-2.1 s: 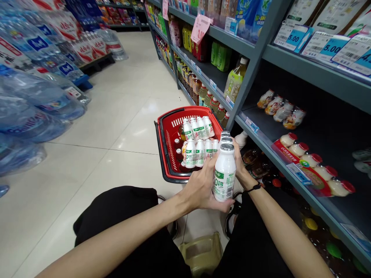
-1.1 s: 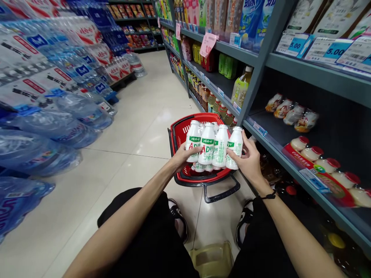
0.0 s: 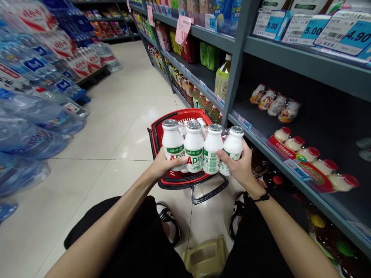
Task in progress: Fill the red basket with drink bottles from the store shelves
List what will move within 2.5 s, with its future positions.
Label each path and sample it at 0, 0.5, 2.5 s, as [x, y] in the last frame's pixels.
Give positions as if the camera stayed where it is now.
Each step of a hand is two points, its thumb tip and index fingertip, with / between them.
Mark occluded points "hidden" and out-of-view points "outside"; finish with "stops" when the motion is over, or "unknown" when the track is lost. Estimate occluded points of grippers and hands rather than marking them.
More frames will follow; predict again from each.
four-pack of white AD milk bottles: [203, 148] [204, 149] [188, 124]
left hand: [188, 159]/[189, 147] [190, 159]/[192, 148] [185, 121]/[181, 122]
right hand: [216, 151]/[223, 140] [218, 150]/[224, 140] [232, 143]/[229, 144]

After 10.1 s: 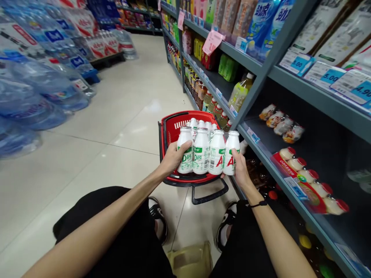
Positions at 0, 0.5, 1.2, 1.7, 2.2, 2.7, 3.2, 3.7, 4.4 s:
four-pack of white AD milk bottles: [208, 151] [202, 150] [204, 150] [206, 150] [205, 150] [206, 150] [206, 151] [206, 150] [216, 152]
left hand: [192, 141]/[193, 148] [190, 147]/[186, 141] [189, 151]/[187, 142] [193, 153]/[190, 141] [193, 153]/[190, 142] [193, 153]/[191, 142] [198, 155]/[192, 141] [197, 155]/[190, 142] [201, 165]/[192, 147]
right hand: [231, 149]/[223, 150] [218, 149]/[216, 148] [220, 153]/[222, 148] [221, 152]/[222, 149] [220, 151]/[221, 147] [221, 152]/[222, 149] [217, 153]/[222, 150] [218, 153]/[223, 150] [222, 160]/[225, 144]

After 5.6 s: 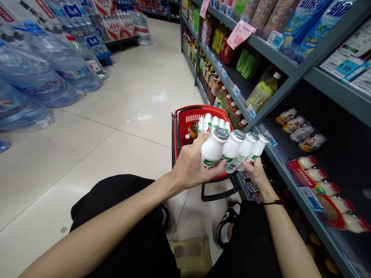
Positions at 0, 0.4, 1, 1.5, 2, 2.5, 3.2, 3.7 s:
four-pack of white AD milk bottles: [235, 151] [229, 148] [226, 151] [227, 151] [226, 150] [226, 151] [229, 150] [240, 154]
left hand: [224, 159]/[216, 144] [223, 153]/[212, 140] [222, 154]/[212, 139] [224, 153]/[212, 140] [223, 154]/[212, 141] [224, 154]/[213, 141] [224, 155]/[214, 138] [233, 165]/[222, 147]

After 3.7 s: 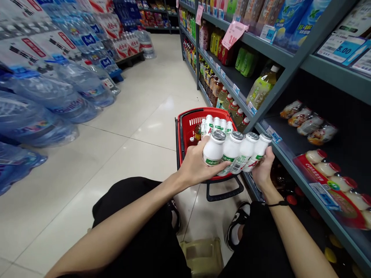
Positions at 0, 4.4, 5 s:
four-pack of white AD milk bottles: [237, 151] [270, 177] [270, 177]
red shopping basket: [207, 145] [211, 147] [214, 160]
left hand: [230, 162]/[220, 146] [231, 196]/[230, 193] [239, 213]/[234, 204]

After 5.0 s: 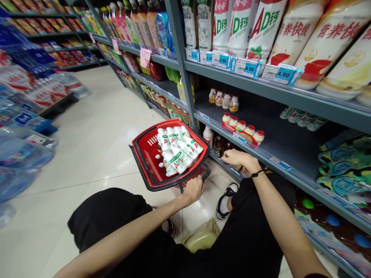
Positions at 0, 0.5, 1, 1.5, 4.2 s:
red shopping basket: [168, 154] [173, 172] [180, 179] [186, 180] [179, 166]
left hand: [202, 183]/[200, 179] [227, 194]/[223, 186] [241, 203]/[238, 194] [239, 213]/[240, 205] [189, 137]/[201, 132]
right hand: [223, 158]/[226, 163] [231, 160]/[232, 162] [225, 162]/[227, 157] [234, 168]/[236, 162] [202, 151]/[195, 156]

